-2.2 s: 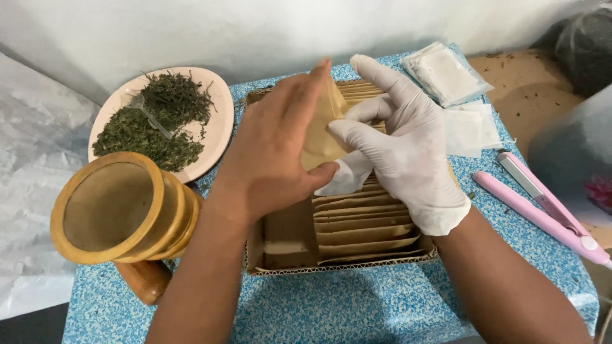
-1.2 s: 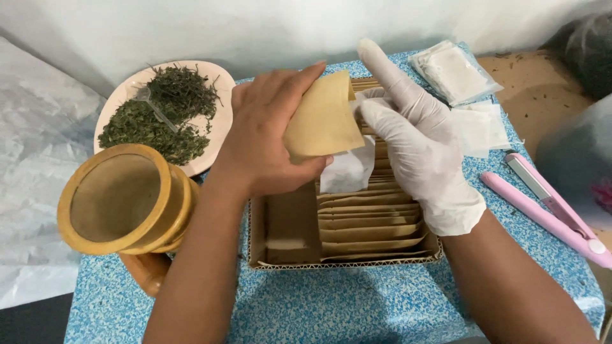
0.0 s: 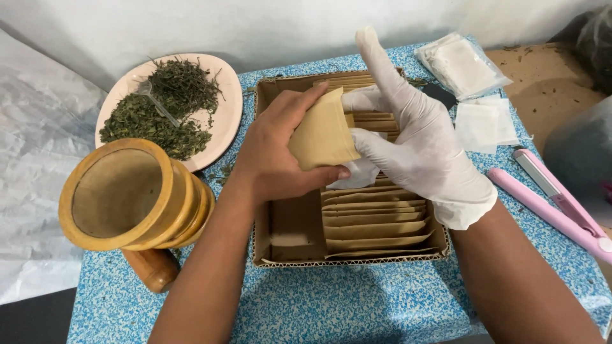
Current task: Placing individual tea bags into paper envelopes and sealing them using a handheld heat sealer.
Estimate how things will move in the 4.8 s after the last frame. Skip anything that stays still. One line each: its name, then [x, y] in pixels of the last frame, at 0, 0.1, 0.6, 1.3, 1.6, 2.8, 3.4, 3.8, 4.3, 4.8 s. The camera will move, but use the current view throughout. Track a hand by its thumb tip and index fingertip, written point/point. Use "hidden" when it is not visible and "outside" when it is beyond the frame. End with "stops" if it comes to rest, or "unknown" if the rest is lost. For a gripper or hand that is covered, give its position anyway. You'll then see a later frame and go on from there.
white filled tea bag: [355, 174] [355, 174] [355, 174] [355, 174] [355, 174] [368, 100] [362, 99] [364, 94] [358, 94] [343, 105]
left hand: [346, 173]/[328, 84] [345, 174]/[326, 89] [346, 163]/[317, 80] [342, 162]/[325, 102] [340, 155]/[319, 96] [341, 173]/[321, 95] [343, 169]/[316, 86] [344, 171]/[315, 90] [346, 167]/[314, 90] [346, 162]/[313, 88]
right hand: [356, 129]/[368, 39] [366, 140]/[358, 41] [355, 138]/[354, 53] [339, 144]/[339, 69] [339, 142]/[350, 54] [383, 83]/[392, 61] [377, 83]/[379, 65] [374, 88]/[375, 63] [361, 98]/[367, 68] [363, 98]/[366, 67]

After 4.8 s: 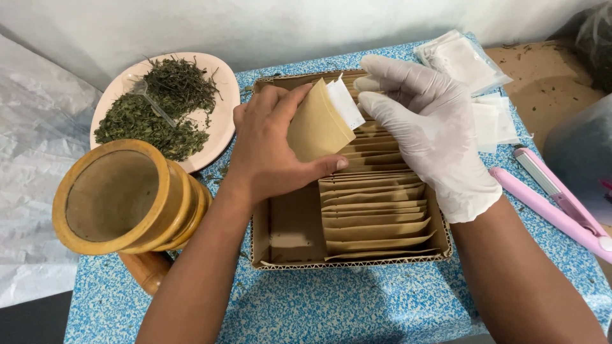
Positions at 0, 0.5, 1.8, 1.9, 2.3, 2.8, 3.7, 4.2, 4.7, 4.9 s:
brown paper envelope: [316, 127] [317, 125] [317, 125] [319, 124] [321, 121] [323, 121] stops
left hand: [347, 162]/[313, 86] [347, 165]/[312, 86] [344, 157]/[322, 78] [345, 158]/[324, 78] [345, 153]/[315, 88] [340, 154]/[318, 83] [342, 154]/[313, 92] [344, 156]/[318, 96] [342, 158]/[316, 100] [340, 159]/[313, 98]
right hand: [364, 97]/[367, 65] [361, 105]/[356, 68] [341, 139]/[347, 66] [335, 144]/[343, 66] [341, 135]/[350, 50] [341, 139]/[352, 48] [329, 146]/[364, 41] [335, 148]/[368, 38] [329, 153]/[356, 50] [328, 147]/[360, 48]

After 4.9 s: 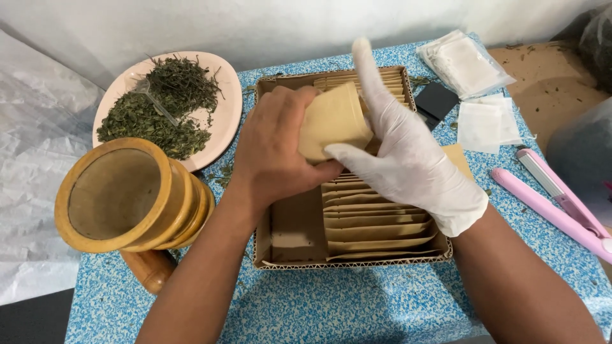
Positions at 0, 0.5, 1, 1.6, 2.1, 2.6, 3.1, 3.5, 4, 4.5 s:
brown paper envelope: [330, 122] [330, 122] [326, 116] [323, 118] [325, 120] [320, 117] [317, 122] [372, 189] [378, 175] [378, 175]
left hand: [341, 160]/[315, 98] [343, 155]/[316, 98] [343, 151]/[310, 89] [342, 152]/[308, 82] [344, 157]/[313, 85] [342, 153]/[309, 83] [325, 133]/[288, 70] [360, 163]/[351, 103] [430, 198]/[408, 105] [549, 248]/[523, 140]
right hand: [330, 148]/[362, 48] [332, 142]/[360, 46] [340, 126]/[385, 32] [363, 98]/[395, 31] [361, 101]/[380, 45] [344, 127]/[364, 47] [359, 110]/[404, 16] [418, 146]/[423, 42] [440, 167]/[426, 125] [542, 205]/[547, 158]

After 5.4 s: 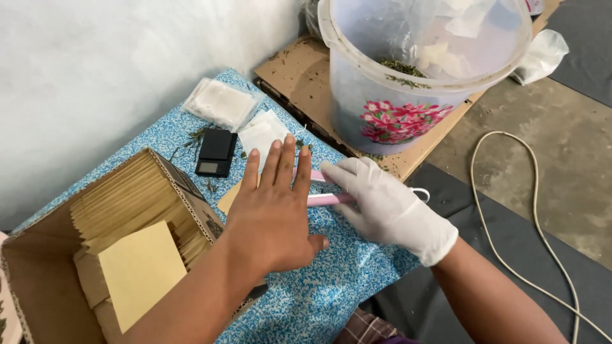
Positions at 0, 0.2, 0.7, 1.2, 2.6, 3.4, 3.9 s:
brown paper envelope: [143, 272] [143, 272] [143, 272] [144, 291] [13, 283] [29, 288] [37, 286]
pink handheld heat sealer: [330, 189] [330, 196] [261, 195] [145, 234] outside [1, 294] [9, 285]
left hand: [328, 239]/[307, 153] [318, 223]/[303, 165] [209, 233]/[146, 165] [148, 275]/[106, 241] [37, 271]/outside [72, 265]/[50, 283] [75, 266]/[65, 253]
right hand: [336, 203]/[323, 177] [339, 214]/[314, 176] [289, 207]/[253, 164] [182, 233]/[165, 196] [76, 262]/[52, 228] [87, 267]/[42, 237] [90, 259]/[46, 232]

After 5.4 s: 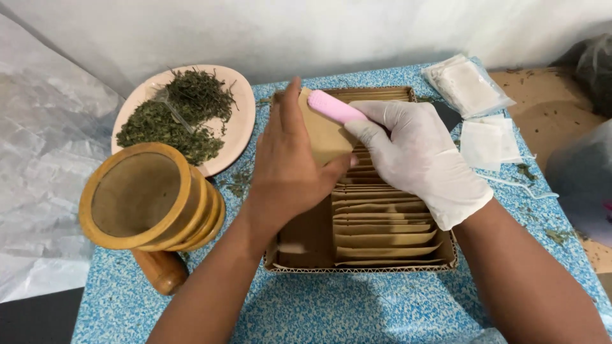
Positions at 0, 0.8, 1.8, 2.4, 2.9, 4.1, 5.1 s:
brown paper envelope: [324, 132] [330, 138] [328, 149] [333, 153] stops
pink handheld heat sealer: [344, 111] [352, 116] [353, 118] [350, 123] stops
left hand: [356, 159]/[297, 81] [355, 161]/[306, 131] [335, 135]/[331, 128] [333, 134]/[332, 121] [340, 139]/[338, 138] stops
right hand: [346, 117]/[323, 98] [364, 129]/[361, 105] [362, 132]/[363, 105] [357, 140]/[357, 105] [362, 126]/[357, 115] [364, 129]/[361, 110] [363, 131]/[361, 111]

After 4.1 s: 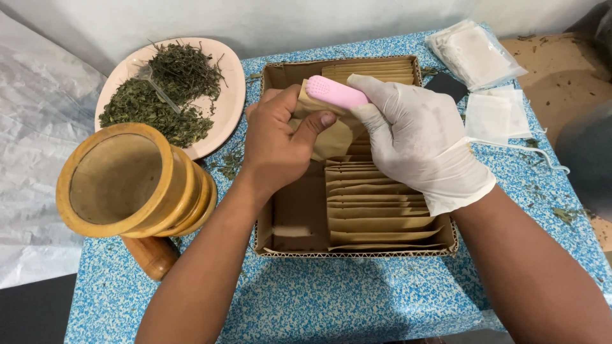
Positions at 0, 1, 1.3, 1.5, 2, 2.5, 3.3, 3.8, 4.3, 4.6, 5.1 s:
right hand: [359, 102]/[355, 80] [358, 104]/[356, 81] [357, 105]/[355, 81] [356, 104]/[355, 81] [357, 106]/[355, 81] [355, 107]/[355, 79] [356, 103]/[350, 68] [361, 101]/[351, 66] [355, 99]/[347, 73] [354, 95]/[335, 86] [354, 93]/[326, 86]

